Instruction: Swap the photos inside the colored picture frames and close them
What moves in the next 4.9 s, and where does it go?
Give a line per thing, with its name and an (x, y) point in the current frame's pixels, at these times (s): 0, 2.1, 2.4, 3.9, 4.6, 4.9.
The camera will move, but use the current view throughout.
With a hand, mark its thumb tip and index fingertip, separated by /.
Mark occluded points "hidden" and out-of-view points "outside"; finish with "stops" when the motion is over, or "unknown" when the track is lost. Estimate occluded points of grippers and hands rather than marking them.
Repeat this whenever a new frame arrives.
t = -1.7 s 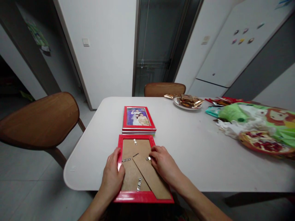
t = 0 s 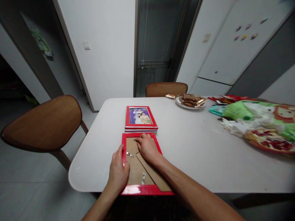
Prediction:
red picture frame: (143, 161) (144, 162) (152, 163) stops
brown backing board with stand: (143, 161) hidden hidden (97, 160) stops
photo of couple with red dress: hidden (146, 162) (153, 162) (126, 161) (126, 150) (138, 152)
right hand: (138, 142)/(135, 140) (163, 155)/(158, 145) (167, 152)/(165, 137) (167, 150)/(167, 142) (135, 146)/(136, 133) (151, 148)/(150, 138)

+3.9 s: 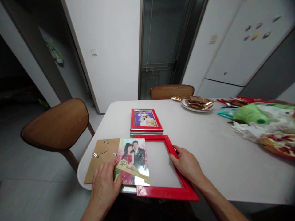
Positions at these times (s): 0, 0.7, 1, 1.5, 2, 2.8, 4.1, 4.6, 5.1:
red picture frame: (161, 165) (159, 164) (159, 164) (161, 164) (160, 164) (156, 156) (157, 156) (154, 156) (155, 156)
brown backing board with stand: (104, 160) (104, 160) (104, 160) (104, 160) (104, 160) (104, 160) (137, 158) (154, 155) (155, 155)
photo of couple with red dress: (132, 161) (132, 150) (144, 153) (161, 162) (160, 161) (155, 155) (158, 150) hidden hidden
left hand: (117, 173)/(117, 162) (126, 170)/(130, 152) (135, 161)/(130, 147) (150, 190)/(153, 169) (156, 195)/(155, 173) (158, 186)/(157, 165) (132, 183)/(131, 166) (148, 174)/(149, 164) (154, 184)/(149, 167)
right hand: (173, 153)/(172, 145) (141, 147)/(141, 134) (156, 150)/(155, 140) (170, 151)/(163, 139) (169, 150)/(164, 139) (160, 147)/(159, 140) (151, 171)/(145, 158) (166, 167)/(162, 157) (165, 163)/(162, 156)

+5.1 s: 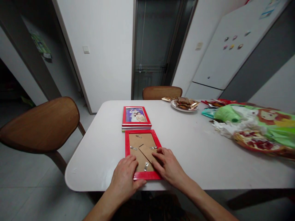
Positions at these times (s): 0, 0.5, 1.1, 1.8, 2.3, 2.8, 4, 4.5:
red picture frame: (144, 153) (144, 153) (145, 152) (144, 153) (144, 152) (144, 153) (147, 152) (165, 143)
left hand: (143, 180)/(139, 164) (142, 180)/(138, 164) (142, 180)/(139, 165) (142, 179)/(139, 164) (142, 181)/(139, 165) (141, 181)/(140, 165) (144, 182)/(144, 172) (170, 175)/(162, 164)
right hand: (154, 159)/(151, 153) (157, 150)/(153, 148) (156, 146)/(153, 146) (150, 170)/(144, 168) (144, 162)/(138, 158) (133, 149)/(131, 152) (155, 137)/(154, 135) (167, 149)/(159, 145)

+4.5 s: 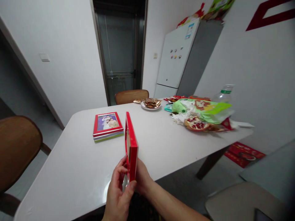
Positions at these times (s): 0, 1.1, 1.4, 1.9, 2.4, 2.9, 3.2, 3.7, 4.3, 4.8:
red picture frame: (131, 146) (152, 133) (154, 135) stops
red picture frame: (107, 123) (107, 123) (110, 122) (113, 124) (114, 150) (116, 166) (116, 165) (117, 168) stops
brown backing board with stand: hidden hidden hidden hidden (108, 146) (114, 166) (113, 165) (114, 167) stops
left hand: (132, 177)/(127, 167) (148, 145)/(141, 137) (106, 133)/(101, 127) (108, 141)/(107, 135) (106, 145)/(105, 135) (100, 171)/(93, 157) (98, 173)/(91, 159) (98, 174)/(95, 161) stops
right hand: (133, 151)/(128, 149) (158, 126)/(158, 125) (126, 127)/(127, 124) unknown

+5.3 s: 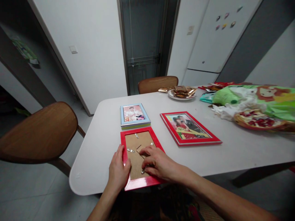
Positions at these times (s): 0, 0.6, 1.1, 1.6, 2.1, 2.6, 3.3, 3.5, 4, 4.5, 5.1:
red picture frame: (144, 155) (144, 155) (145, 155) (148, 157) (147, 155) (153, 151) stops
brown backing board with stand: (144, 155) (144, 155) (145, 155) (128, 151) (102, 161) stops
purple wedding photo with cream back: hidden hidden hidden (149, 142) (146, 154) (149, 149) (125, 155) (126, 155) (122, 148) (151, 147) (151, 149)
left hand: (127, 158)/(124, 145) (126, 158)/(123, 145) (128, 157)/(123, 145) (114, 150)/(114, 148) (90, 159)/(88, 156) (163, 171)/(157, 146) (112, 169)/(109, 158) (113, 170)/(111, 159) (122, 166)/(126, 147) (132, 156)/(125, 144) (144, 174)/(143, 159)
right hand: (144, 169)/(141, 167) (137, 138)/(135, 136) (145, 157)/(143, 150) (140, 150)/(139, 141) (160, 145)/(158, 135) (159, 140)/(159, 126) (162, 141)/(161, 134) (159, 141)/(157, 133) (130, 141)/(133, 125) (156, 140)/(151, 130) (156, 137)/(154, 135)

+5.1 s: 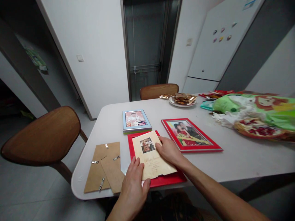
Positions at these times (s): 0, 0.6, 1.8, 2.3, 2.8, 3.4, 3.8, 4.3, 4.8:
brown backing board with stand: (104, 165) (105, 166) (152, 155) (152, 154) (152, 154) stops
left hand: (146, 179)/(145, 164) (101, 190)/(98, 170) (149, 176)/(145, 163) (152, 187)/(149, 175) (152, 185)/(149, 177) (151, 184)/(148, 173) (149, 184)/(147, 171) (149, 185)/(148, 171) (149, 185)/(147, 175)
right hand: (158, 143)/(155, 141) (125, 168)/(125, 157) (167, 170)/(160, 158) (163, 156)/(158, 150) (161, 150)/(159, 149) (158, 177)/(153, 174) (143, 155)/(139, 153) (142, 149)/(137, 148) (141, 135)/(143, 136)

